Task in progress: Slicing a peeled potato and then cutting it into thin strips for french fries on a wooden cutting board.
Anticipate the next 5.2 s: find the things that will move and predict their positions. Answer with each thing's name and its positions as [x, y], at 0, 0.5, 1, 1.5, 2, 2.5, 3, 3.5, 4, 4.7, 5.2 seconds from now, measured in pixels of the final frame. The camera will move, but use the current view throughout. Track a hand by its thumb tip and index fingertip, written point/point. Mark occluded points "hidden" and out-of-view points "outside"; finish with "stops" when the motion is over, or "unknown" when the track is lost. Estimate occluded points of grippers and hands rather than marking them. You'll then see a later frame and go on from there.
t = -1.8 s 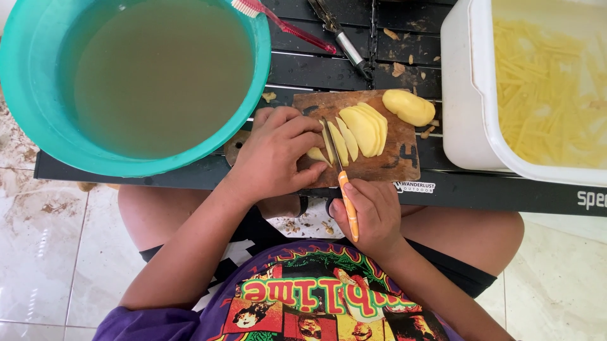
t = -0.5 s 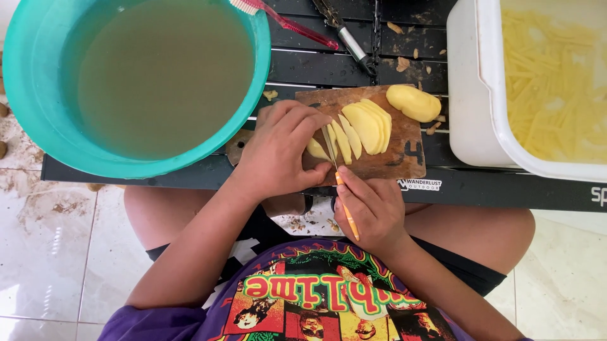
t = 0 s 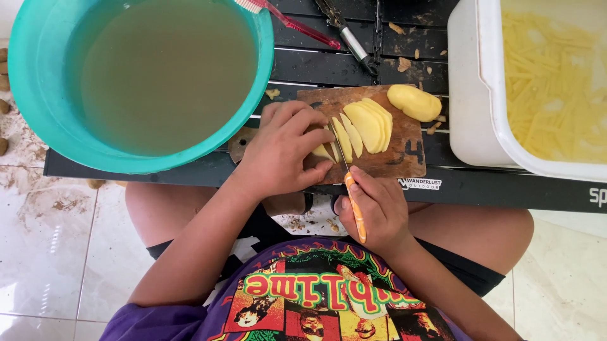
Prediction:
orange-handled knife: [348, 180] [353, 184] [359, 178] [355, 186] [350, 183] [341, 187] [343, 193] [337, 182] [353, 202] [356, 189] [351, 188]
left hand: [329, 163]/[329, 140] [331, 161]/[322, 142] [330, 163]/[327, 141] [320, 158]/[310, 143] [320, 148]/[317, 144] [318, 145]/[312, 145] [317, 145]/[312, 145] [317, 144]/[315, 144] [320, 148]/[319, 139] [320, 150]/[323, 128] [320, 152]/[328, 131]
right hand: [345, 200]/[349, 187] [351, 206]/[355, 192] [353, 202]/[360, 188] [353, 210]/[359, 196] [345, 207]/[350, 187] [336, 211]/[337, 192] [338, 217]/[341, 198] [332, 203]/[334, 187] [349, 227]/[354, 209] [351, 214]/[356, 196] [344, 208]/[348, 191]

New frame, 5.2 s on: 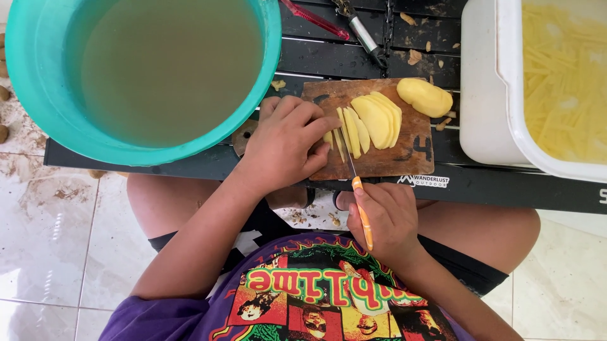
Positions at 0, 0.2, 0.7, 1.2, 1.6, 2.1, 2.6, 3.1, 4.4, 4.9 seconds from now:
orange-handled knife: [358, 185] [355, 185] [352, 181] [356, 184] [377, 212] [364, 199] [359, 195] [352, 191] [350, 190] [356, 197]
left hand: [326, 146]/[335, 126] [326, 147]/[331, 127] [324, 147]/[326, 126] [327, 144]/[323, 137] [322, 140]/[322, 135] [321, 140]/[316, 135] [321, 139]/[321, 132] [320, 137]/[317, 137] [322, 139]/[330, 122] [324, 143]/[330, 139]
right hand: [350, 205]/[354, 187] [349, 205]/[353, 187] [349, 201]/[346, 185] [350, 205]/[350, 188] [376, 237]/[376, 221] [358, 222]/[361, 206] [357, 218]/[358, 201] [352, 214]/[350, 195] [351, 211]/[345, 194] [358, 217]/[350, 203]

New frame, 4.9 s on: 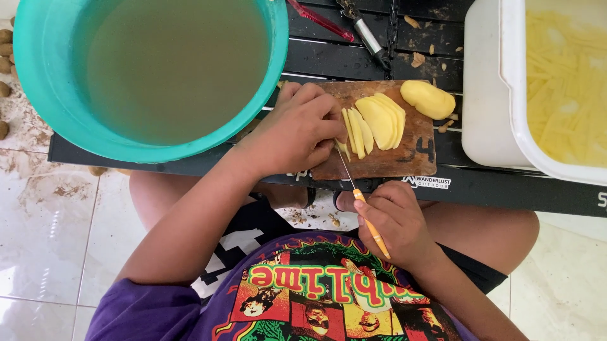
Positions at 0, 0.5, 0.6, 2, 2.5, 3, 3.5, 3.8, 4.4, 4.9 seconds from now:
orange-handled knife: [359, 196] [388, 210] [401, 212] [412, 170] [402, 160] [409, 161] [408, 159] [406, 153] [402, 150] [406, 148]
left hand: [329, 143]/[334, 139] [324, 138]/[331, 139] [327, 139]/[332, 136] [337, 161]/[340, 134] [343, 158]/[347, 132] [349, 147]/[354, 125] [340, 154]/[350, 124] [327, 149]/[351, 115] [331, 151]/[360, 113] [337, 146]/[369, 113]
right hand: [362, 216]/[354, 202] [393, 236]/[393, 214] [402, 238]/[405, 218] [439, 184]/[433, 166] [430, 171]/[420, 152] [438, 175]/[430, 155] [450, 173]/[432, 153] [450, 167]/[443, 151] [444, 161]/[435, 146] [451, 160]/[439, 145]

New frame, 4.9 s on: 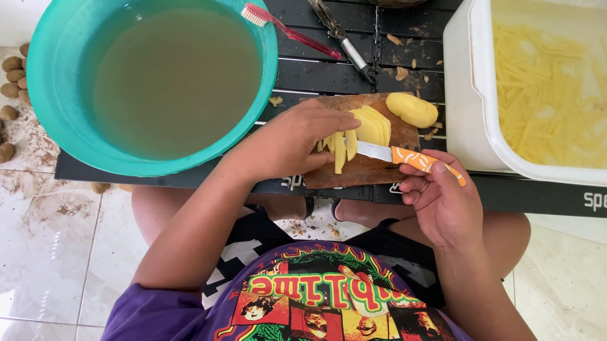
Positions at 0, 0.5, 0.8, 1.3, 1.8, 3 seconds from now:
orange-handled knife: [395, 155] [397, 154] [393, 155] [401, 147] [431, 140] outside
bunch of cut potato strips: [340, 146] [342, 139] [346, 144] [343, 130] [362, 110] hidden
left hand: [328, 156]/[356, 124] [346, 169]/[353, 117] [354, 159]/[359, 131] [338, 131]/[360, 126] [353, 117]/[386, 106] [504, 97]/[523, 82]
right hand: [437, 165]/[426, 151] [438, 166]/[429, 152] [435, 167]/[425, 153] [449, 162]/[437, 146] [489, 163]/[474, 146] outside

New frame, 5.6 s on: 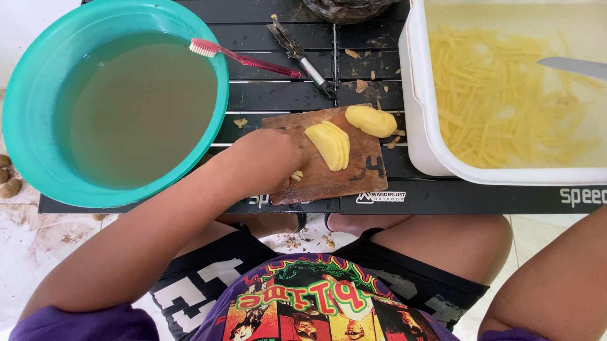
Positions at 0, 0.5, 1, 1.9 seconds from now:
few small potato strips: [296, 175] [294, 168] [477, 61] hidden
left hand: [283, 174]/[287, 166] [284, 177]/[286, 166] [438, 67]/[446, 58] [337, 131]/[351, 125]

